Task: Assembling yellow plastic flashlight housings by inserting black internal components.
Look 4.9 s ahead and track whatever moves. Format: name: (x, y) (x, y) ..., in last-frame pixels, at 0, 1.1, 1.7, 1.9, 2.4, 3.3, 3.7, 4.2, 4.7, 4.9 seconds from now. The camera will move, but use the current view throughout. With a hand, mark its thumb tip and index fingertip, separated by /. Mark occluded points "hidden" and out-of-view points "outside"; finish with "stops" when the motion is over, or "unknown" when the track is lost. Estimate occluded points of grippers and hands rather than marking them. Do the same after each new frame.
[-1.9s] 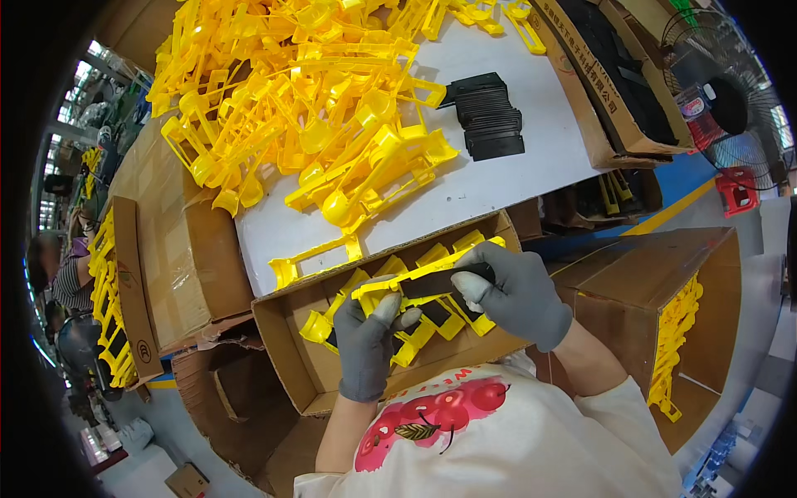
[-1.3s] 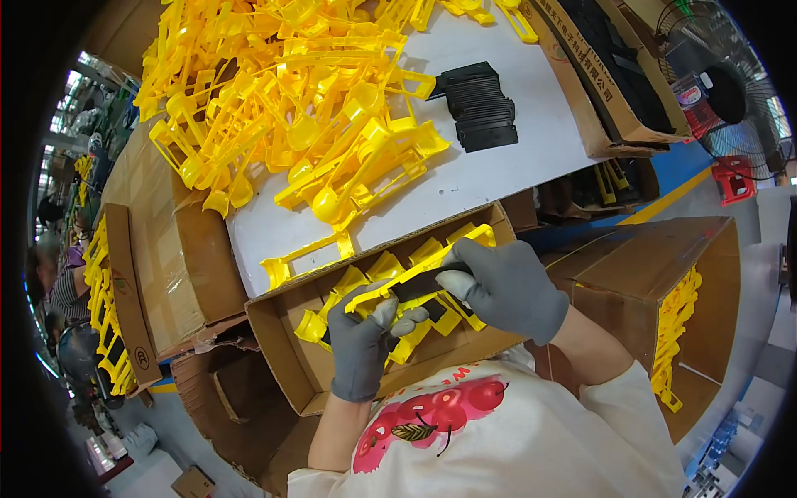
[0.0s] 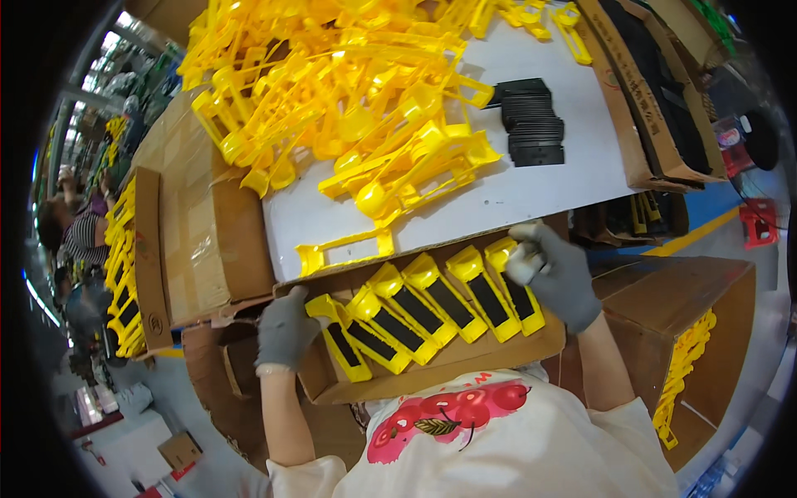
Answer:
yellow plastic housing: (346, 251) (426, 276) (441, 276) (443, 276) (442, 314) (333, 330) stops
black rectangular strip: hidden (450, 285) (449, 284) (449, 286) (401, 309) (336, 337) stops
yellow plastic housing: hidden hidden hidden hidden hidden (407, 182) (392, 164) (436, 253) (455, 274) (447, 268)
black rectangular strip: hidden hidden hidden hidden hidden hidden (529, 168) (468, 272) (468, 285) (467, 282)
left hand: (312, 314)/(299, 299) (387, 303)/(391, 280) (406, 301)/(414, 276) (413, 304)/(416, 280) (423, 326)/(426, 304) (302, 264)/(290, 237) (347, 222)/(372, 190) (395, 278)/(391, 245) (420, 299)/(426, 277) (411, 292)/(416, 271)
right hand: (509, 265)/(514, 233) (475, 283)/(478, 269) (472, 283)/(485, 268) (467, 283)/(483, 268) (484, 306)/(487, 292) (538, 204)/(542, 188) (546, 183)/(556, 168) (503, 263)/(498, 251) (495, 279)/(499, 267) (492, 284)/(497, 272)

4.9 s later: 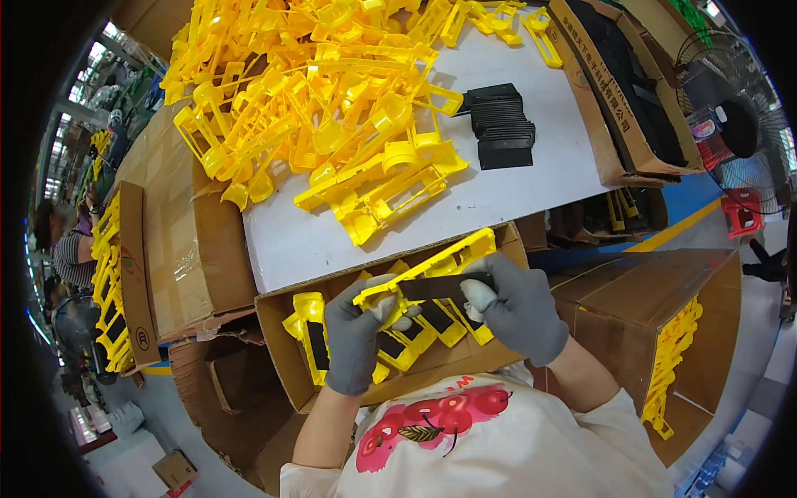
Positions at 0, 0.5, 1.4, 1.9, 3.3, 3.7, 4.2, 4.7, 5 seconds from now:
yellow plastic housing: (314, 337) (314, 337) (314, 337) (316, 332) hidden hidden (334, 334) stops
yellow plastic housing: (423, 274) (433, 278) (464, 321) (492, 292) stops
black rectangular strip: (442, 286) (447, 288) (471, 325) (496, 298) stops
black rectangular strip: hidden hidden hidden hidden hidden hidden (483, 170) (502, 176) (522, 201)
left hand: (388, 299)/(393, 278) (395, 303)/(402, 281) (447, 315)/(442, 298) (336, 344)/(293, 327) (360, 283)/(348, 269) (446, 170)/(455, 147) (399, 168)/(402, 166) (416, 184)/(423, 178) (375, 187)/(380, 168)
right hand: (468, 287)/(472, 275) (472, 283)/(476, 271) (505, 328)/(515, 320) (515, 316)/(527, 306) (525, 242)/(533, 215) (520, 177)/(522, 156) (498, 179)/(497, 161) (507, 186)/(506, 175) (525, 202)/(535, 194)

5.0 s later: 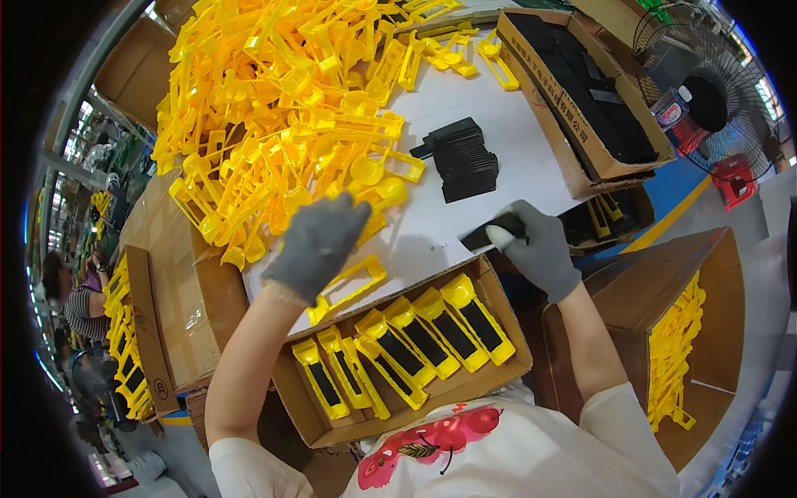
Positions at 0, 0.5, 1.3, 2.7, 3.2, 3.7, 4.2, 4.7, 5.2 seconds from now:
yellow plastic housing: (349, 224) (352, 289) (416, 310) (438, 337) (435, 335) (435, 335) (435, 335) hidden hidden
black rectangular strip: (491, 232) (427, 311) (421, 319) (442, 342) (439, 339) (439, 339) (439, 339) hidden hidden
yellow plastic housing: hidden (395, 203) (395, 203) (395, 203) (379, 204) (366, 222) (367, 283) (416, 316) (424, 352)
black rectangular strip: hidden hidden hidden hidden (458, 191) (453, 203) (490, 271) (428, 323) (428, 339)
left hand: (351, 240)/(353, 223) (320, 319)/(320, 305) (389, 338)/(394, 320) (414, 325)/(387, 318) (456, 198)/(419, 184) (434, 215)/(413, 206) (349, 326)/(345, 295) (390, 339)/(396, 319) (406, 358)/(408, 343)
right hand: (491, 234)/(501, 224) (451, 310)/(443, 297) (440, 313)/(445, 302) (487, 214)/(486, 197) (472, 203)/(466, 185) (468, 205)/(462, 190) (491, 266)/(494, 253) (449, 317)/(452, 305) (458, 350)/(463, 314)

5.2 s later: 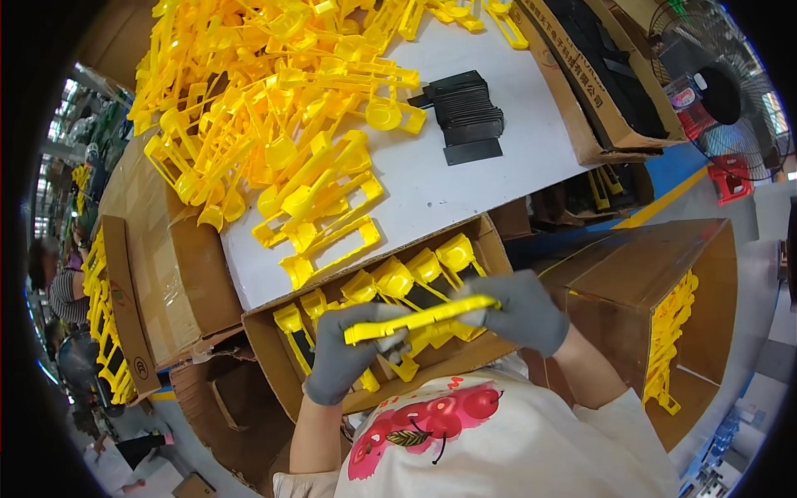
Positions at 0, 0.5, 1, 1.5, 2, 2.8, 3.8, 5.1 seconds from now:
yellow plastic housing: (421, 321) (418, 313) (432, 296) stops
yellow plastic housing: (331, 254) (331, 254) (329, 248) (302, 257) (384, 272) (410, 285) (392, 322) (392, 322)
black rectangular strip: hidden hidden (458, 155) (473, 187) (406, 280) (419, 288) (401, 332) (401, 332)
yellow plastic housing: hidden hidden hidden hidden hidden hidden (310, 197) (302, 224)
left hand: (401, 328)/(403, 310) (399, 303)/(392, 295) (300, 259)/(276, 253) (280, 274)/(279, 271) (356, 297)/(362, 275) (377, 308)/(380, 289) (306, 246)/(317, 233) (286, 262)/(290, 247)
right hand: (458, 319)/(464, 279) (494, 245)/(494, 220) (460, 162)/(456, 144) (459, 167)/(471, 159) (433, 275)/(434, 251) (438, 279)/(456, 225) (500, 194)/(502, 180) (470, 147)/(478, 136)

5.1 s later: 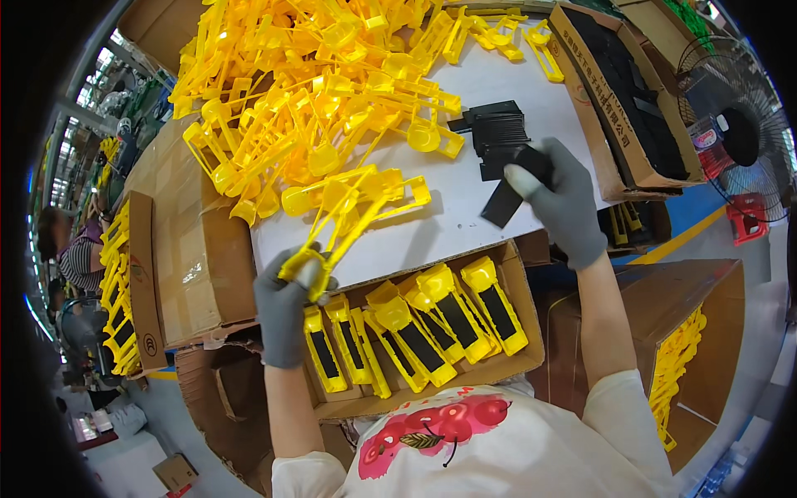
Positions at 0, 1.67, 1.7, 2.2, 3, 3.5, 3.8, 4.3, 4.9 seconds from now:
yellow plastic housing: (339, 230) (478, 332) (482, 331) (490, 319) (490, 305) stops
black rectangular strip: (516, 188) (480, 337) (483, 335) (488, 331) (489, 318) stops
yellow plastic housing: hidden (326, 233) (326, 233) (326, 233) (314, 219) (428, 283) (437, 288) (430, 305) (415, 360)
black rectangular strip: hidden hidden hidden hidden (514, 198) (443, 288) (447, 297) (448, 307) (419, 362)
left hand: (319, 264)/(324, 251) (463, 326)/(454, 315) (467, 325)/(458, 313) (480, 297)/(474, 252) (282, 242)/(275, 232) (391, 305)/(399, 283) (401, 312)/(407, 294) (410, 326)/(411, 309) (393, 362)/(394, 353)
right hand: (505, 177)/(512, 167) (495, 350)/(509, 344) (500, 348)/(513, 343) (529, 207)/(534, 188) (527, 205)/(532, 202) (456, 287)/(467, 275) (465, 290)/(477, 279) (459, 312)/(481, 278) (458, 377)/(464, 342)

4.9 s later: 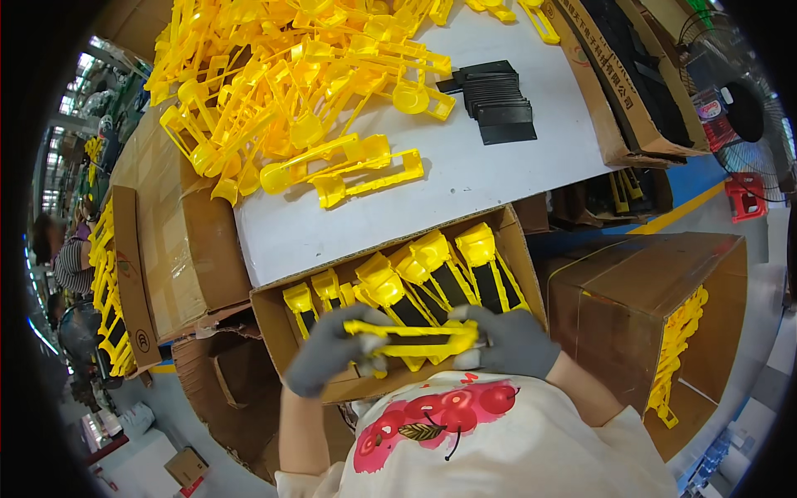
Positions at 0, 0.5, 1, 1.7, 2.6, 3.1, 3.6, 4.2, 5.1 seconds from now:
yellow plastic housing: (369, 178) (369, 178) (353, 189) (416, 260) (421, 312) (405, 345) (408, 317) (405, 311) (408, 338)
black rectangular strip: hidden (506, 135) (496, 150) (431, 268) hidden hidden (414, 324) hidden hidden
left hand: (387, 341)/(388, 331) (319, 206)/(315, 178) (312, 214)/(304, 207) (375, 295)/(381, 268) (398, 322)/(398, 306) (385, 353)/(385, 340) (387, 303)/(371, 276) (386, 314)/(365, 275) (380, 338)/(366, 307)
right hand: (457, 354)/(462, 316) (524, 141)/(523, 126) (501, 155)/(501, 136) (453, 264)/(454, 247) (454, 308)/(465, 294) (443, 341)/(450, 329) (433, 362)/(436, 308) (447, 335)/(449, 306) (447, 359)/(451, 327)

